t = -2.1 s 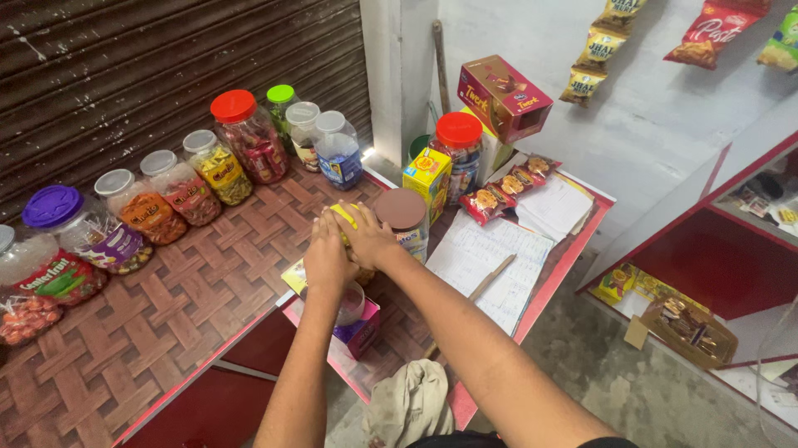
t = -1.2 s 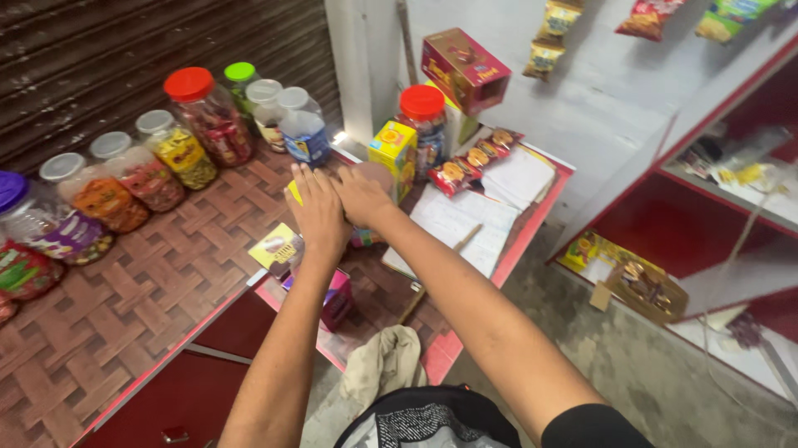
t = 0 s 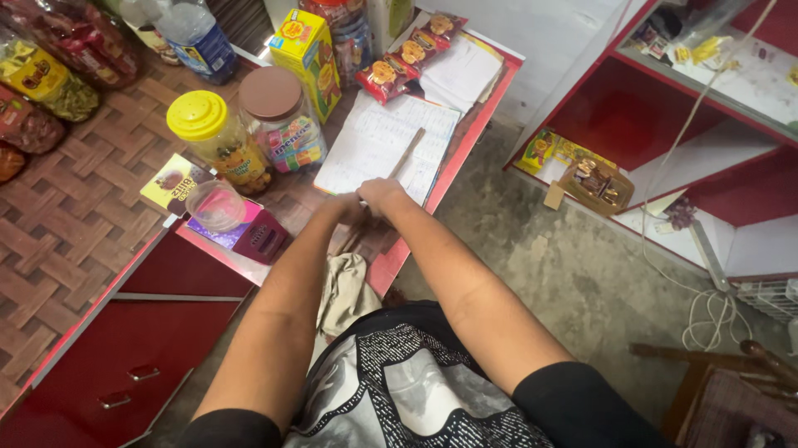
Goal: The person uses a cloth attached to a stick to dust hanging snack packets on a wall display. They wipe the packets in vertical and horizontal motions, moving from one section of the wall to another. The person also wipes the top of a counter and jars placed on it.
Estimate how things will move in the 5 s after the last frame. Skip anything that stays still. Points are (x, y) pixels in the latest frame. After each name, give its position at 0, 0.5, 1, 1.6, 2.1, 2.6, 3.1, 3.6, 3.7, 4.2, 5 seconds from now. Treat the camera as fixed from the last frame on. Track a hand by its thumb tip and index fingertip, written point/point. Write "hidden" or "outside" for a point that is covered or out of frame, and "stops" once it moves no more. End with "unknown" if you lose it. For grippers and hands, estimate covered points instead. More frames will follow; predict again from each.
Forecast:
wooden stick duster with beige cloth: (355, 231) (366, 229) (362, 192) (353, 73) outside outside outside outside outside outside outside
left hand: (370, 215)/(364, 206) (368, 234)/(361, 235) (364, 191)/(352, 208) (363, 73)/(335, 101) outside outside outside outside outside outside outside
right hand: (377, 214)/(367, 204) (375, 209)/(372, 212) (378, 173)/(375, 179) (391, 76)/(385, 62) outside outside outside outside outside outside outside

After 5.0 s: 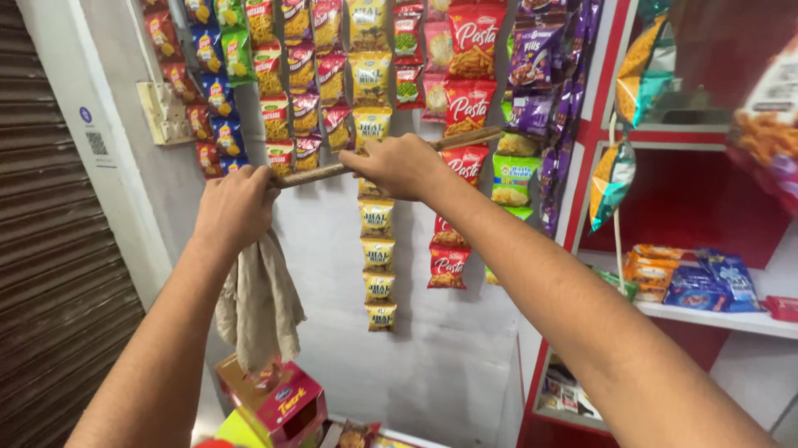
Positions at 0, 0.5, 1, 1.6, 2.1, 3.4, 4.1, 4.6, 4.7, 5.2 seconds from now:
wooden stick duster with beige cloth: (303, 177) (339, 116) (359, 74) (352, 86) (355, 96) outside (311, 46) (324, 46) (322, 36) (319, 24)
left hand: (274, 191)/(268, 182) (319, 141)/(302, 124) (300, 86)/(279, 27) (263, 73)/(236, 9) (246, 97)/(241, 40) (334, 55)/(306, 18) (319, 68)/(302, 37) (327, 77)/(314, 49) (325, 76)/(310, 47) (333, 74)/(321, 45)
right hand: (365, 170)/(346, 155) (399, 101)/(383, 94) (406, 68)/(394, 69) (371, 69)/(370, 68) (372, 70)/(366, 65) (366, 3)/outside (363, 18)/outside (361, 61)/(352, 46) (360, 52)/(349, 37) (355, 43)/(345, 21)

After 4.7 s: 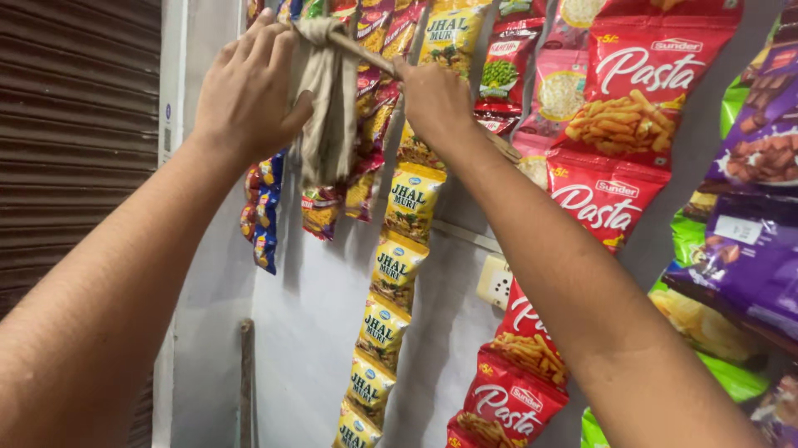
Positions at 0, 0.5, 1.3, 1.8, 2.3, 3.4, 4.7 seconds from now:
wooden stick duster with beige cloth: (348, 45) (337, 19) outside outside (350, 45) outside hidden
left hand: (309, 94)/(288, 40) (330, 97)/(313, 43) (393, 16)/outside outside outside outside outside
right hand: (405, 81)/(394, 56) (395, 63)/(385, 25) (452, 26)/outside outside (413, 23)/(411, 12) outside outside

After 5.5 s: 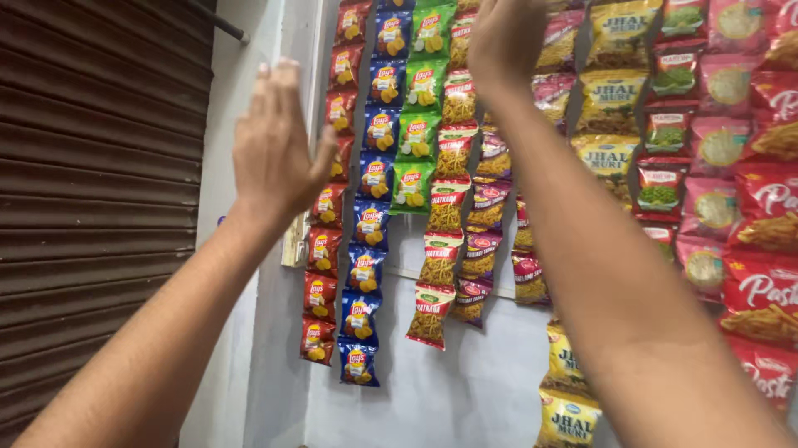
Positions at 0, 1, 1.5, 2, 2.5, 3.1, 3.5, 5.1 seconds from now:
wooden stick duster with beige cloth: hidden (465, 154) outside hidden hidden hidden outside hidden
left hand: (327, 129)/(289, 66) (380, 119)/(362, 73) (434, 94)/(413, 56) (492, 114)/(468, 67) (604, 116)/(574, 65) (771, 131)/(748, 53) (783, 172)/(757, 94) (785, 114)/(752, 63)

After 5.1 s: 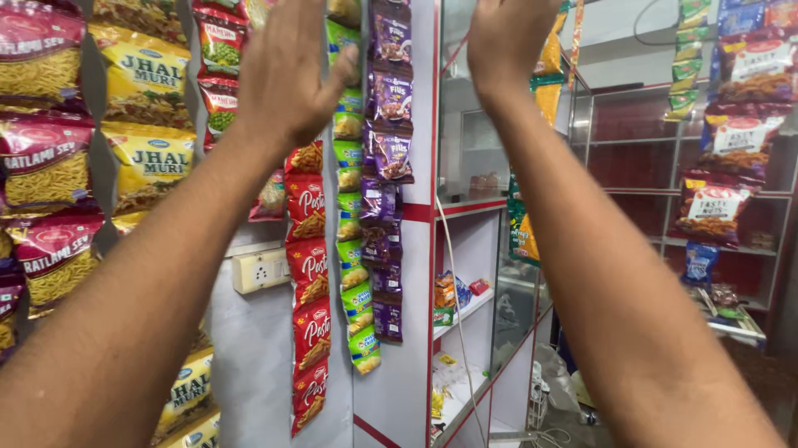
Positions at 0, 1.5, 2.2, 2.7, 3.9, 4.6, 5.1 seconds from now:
left hand: (353, 51)/outside (401, 58)/(363, 7) (464, 70)/(442, 27) (485, 73)/(461, 23) (646, 211)/(617, 115) (644, 136)/(617, 26) (575, 95)/(548, 1)
right hand: (487, 0)/(486, 1) outside (659, 21)/(671, 10) outside unknown

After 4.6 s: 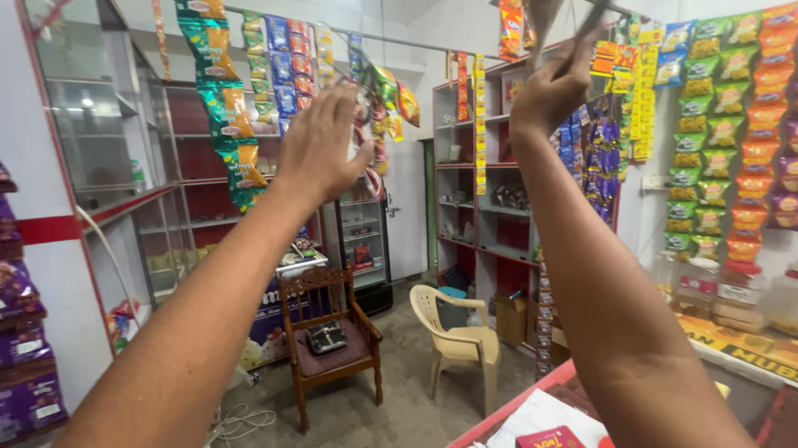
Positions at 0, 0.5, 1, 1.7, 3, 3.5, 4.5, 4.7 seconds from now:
wooden stick duster with beige cloth: (592, 19) (462, 152) (459, 165) (453, 180) (509, 114) (510, 89) (531, 105) (535, 106)
left hand: (370, 142)/(351, 90) (338, 119)/(317, 63) (317, 138)/(292, 90) (394, 166)/(390, 116) (400, 141)/(376, 96) (386, 180)/(393, 140) (404, 168)/(396, 138) (435, 162)/(428, 134)
right hand: (558, 58)/(589, 35) (490, 152)/(487, 138) (512, 161)/(512, 161) (505, 202)/(501, 191) (510, 141)/(506, 126) (514, 152)/(514, 124) (525, 97)/(527, 102) (525, 127)/(535, 115)

